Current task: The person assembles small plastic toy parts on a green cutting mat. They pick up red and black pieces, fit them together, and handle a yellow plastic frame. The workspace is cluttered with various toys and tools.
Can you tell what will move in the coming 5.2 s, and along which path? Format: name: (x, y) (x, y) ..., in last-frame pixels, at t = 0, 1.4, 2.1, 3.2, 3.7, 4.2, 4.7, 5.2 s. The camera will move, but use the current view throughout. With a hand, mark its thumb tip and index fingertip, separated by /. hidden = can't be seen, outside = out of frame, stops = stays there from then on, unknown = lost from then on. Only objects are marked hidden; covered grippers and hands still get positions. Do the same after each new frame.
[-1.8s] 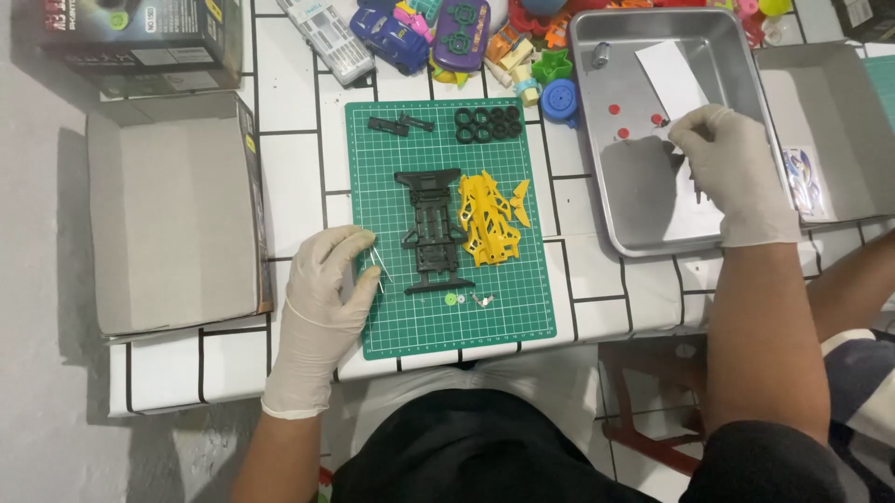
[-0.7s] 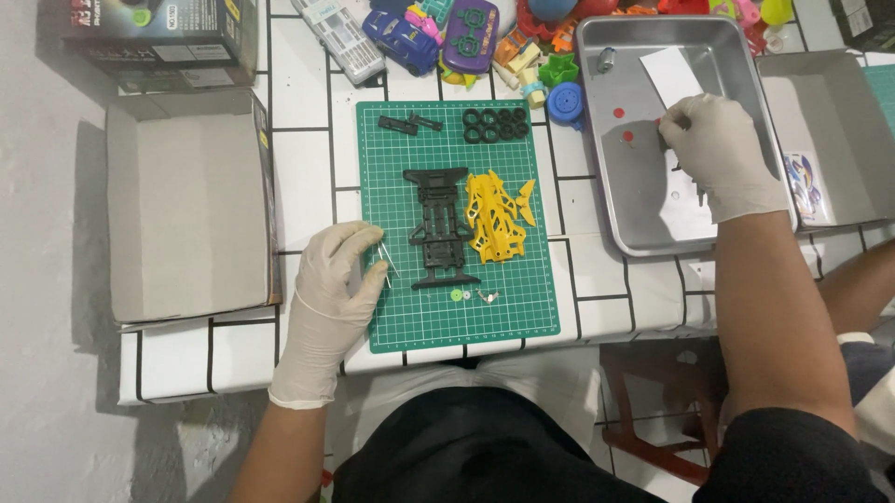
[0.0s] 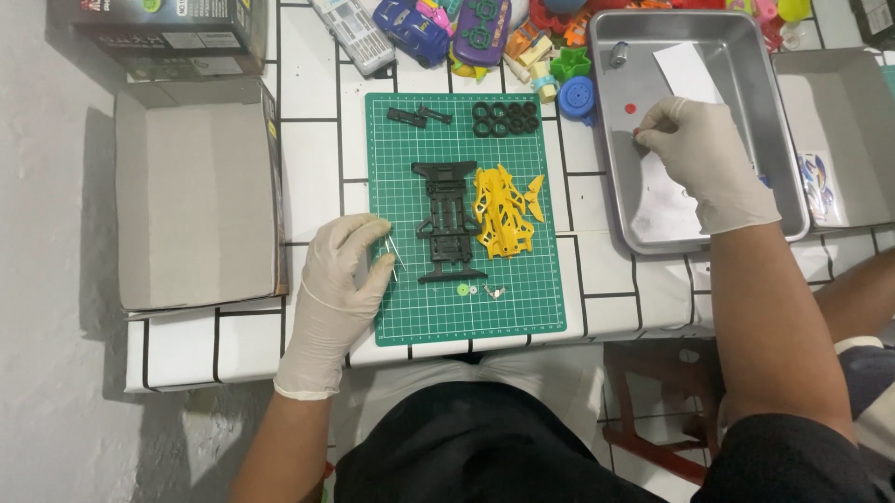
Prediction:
left hand: (390, 251)/(385, 224) (387, 251)/(383, 225) (393, 255)/(365, 204) (399, 261)/(377, 206) (414, 265)/(390, 205) (413, 261)/(396, 207) stops
right hand: (647, 137)/(638, 139) (648, 129)/(636, 151) (418, 235)/(422, 233) (446, 207)/(427, 190) (630, 225)/(643, 245) (754, 144)/(744, 126) (702, 126)/(706, 135) (692, 120)/(675, 117)

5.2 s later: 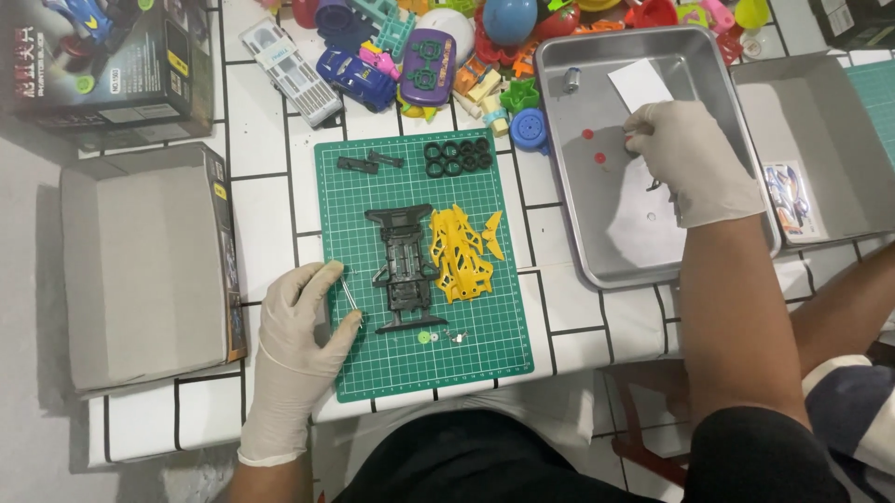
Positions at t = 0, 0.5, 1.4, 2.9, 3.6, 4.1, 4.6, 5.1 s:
small red plastic roller: (587, 134) (587, 134) (587, 134) (568, 140) (463, 151) hidden hidden hidden
small red plastic roller: (600, 158) (600, 158) (593, 161) hidden hidden hidden hidden (331, 244)
left hand: (356, 309)/(337, 266) (357, 310)/(338, 268) (352, 313)/(332, 275) (348, 317)/(331, 277) (339, 314)/(310, 269) stops
right hand: (641, 143)/(626, 140) (644, 144)/(633, 150) (588, 170)/(585, 156) (571, 152)/(567, 134) (466, 159)/(461, 136) (332, 249)/(325, 247) (344, 242)/(334, 241) (350, 240)/(340, 239)

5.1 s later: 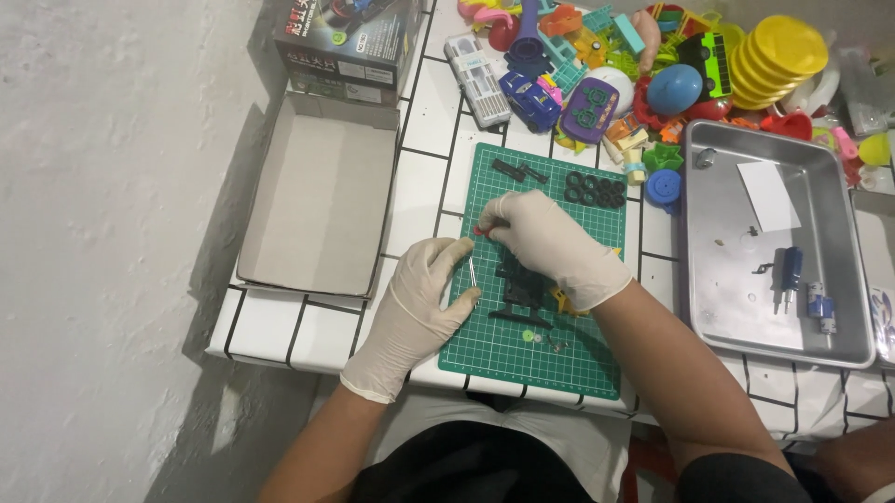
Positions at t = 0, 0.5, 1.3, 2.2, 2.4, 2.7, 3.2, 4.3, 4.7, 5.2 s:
left hand: (480, 293)/(472, 244) (481, 294)/(471, 244) (480, 292)/(474, 246) (483, 293)/(474, 248) (481, 292)/(474, 248) (481, 293)/(475, 248) (481, 293)/(476, 250) (524, 343)/(519, 269) (512, 332)/(522, 285) (505, 333)/(519, 290)
right hand: (493, 233)/(482, 229) (494, 220)/(483, 217) (490, 241)/(490, 228) (515, 229)/(499, 223) (510, 230)/(491, 221) (509, 234)/(487, 224) (516, 243)/(499, 239) (670, 215)/(679, 224) (663, 222)/(671, 226) (659, 224)/(663, 225)

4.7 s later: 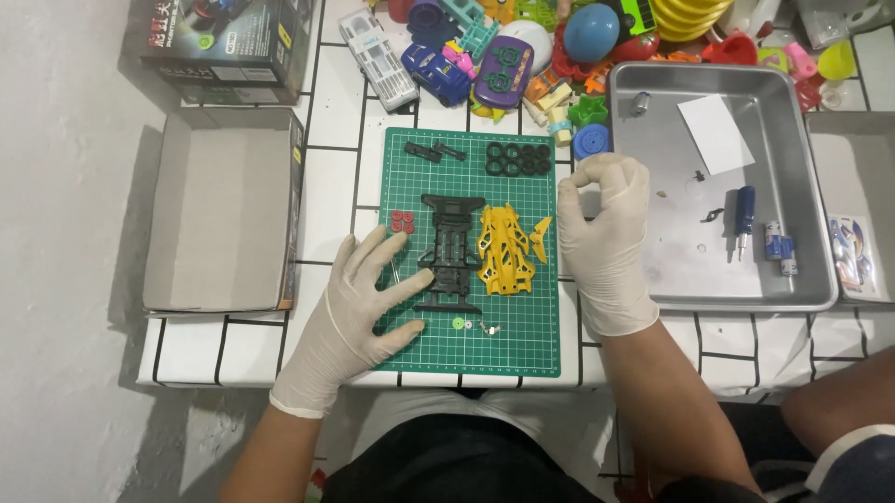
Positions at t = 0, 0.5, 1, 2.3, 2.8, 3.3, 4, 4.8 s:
small curved black plastic clip: (712, 215) (712, 215) (712, 215) hidden (701, 162) (440, 168) (456, 175) (456, 175)
left hand: (433, 323)/(436, 274) (428, 325)/(436, 279) (413, 306)/(414, 256) (395, 300)/(393, 257) (390, 298)/(386, 259) (398, 301)/(395, 256) (393, 292)/(391, 257) (387, 285)/(383, 254)
right hand: (573, 185)/(576, 188) (572, 188)/(570, 189) (720, 221)/(727, 197) (709, 179)/(702, 168) (712, 177)/(695, 160) (455, 180)/(439, 170) (738, 216)/(712, 208) (686, 199)/(679, 197)

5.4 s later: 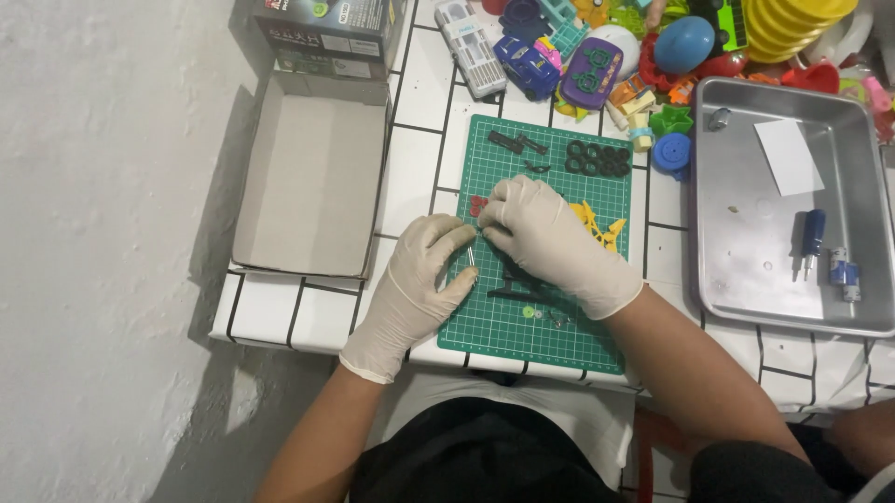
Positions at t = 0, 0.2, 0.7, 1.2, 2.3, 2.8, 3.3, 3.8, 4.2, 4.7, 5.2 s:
left hand: (482, 271)/(477, 232) (482, 269)/(477, 232) (490, 274)/(482, 242) (502, 281)/(488, 226) (506, 287)/(490, 232) (509, 285)/(488, 225) (508, 284)/(494, 221) (502, 285)/(492, 243) (496, 273)/(484, 233) (492, 262)/(477, 242) (491, 263)/(491, 222)
right hand: (489, 231)/(490, 230) (510, 211)/(497, 209) (651, 175)/(646, 148) (650, 188)/(646, 161) (632, 192)/(623, 171) stops

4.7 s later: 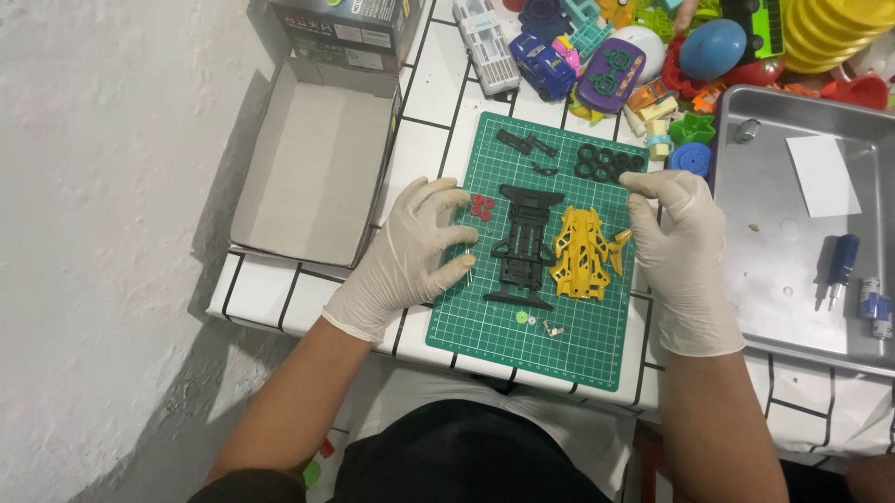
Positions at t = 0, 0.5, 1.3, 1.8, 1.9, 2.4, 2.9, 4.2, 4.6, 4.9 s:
small red plastic roller: (488, 204) (488, 204) (488, 204) (488, 204) (488, 204) hidden hidden (566, 196) stops
left hand: (480, 263)/(471, 242) (480, 264)/(488, 222) (496, 278)/(506, 212) (495, 279)/(497, 225) (496, 272)/(501, 214) (490, 203)/(488, 198) (530, 194)/(527, 188) (527, 236)/(538, 184) stops
right hand: (638, 200)/(625, 181) (639, 197)/(626, 179) (638, 200)/(623, 181) (636, 202)/(625, 181) (636, 202)/(625, 181) (638, 202)/(627, 182) (591, 203)/(585, 179) (568, 198)/(564, 182) (563, 199)/(558, 182) (563, 200)/(556, 184)

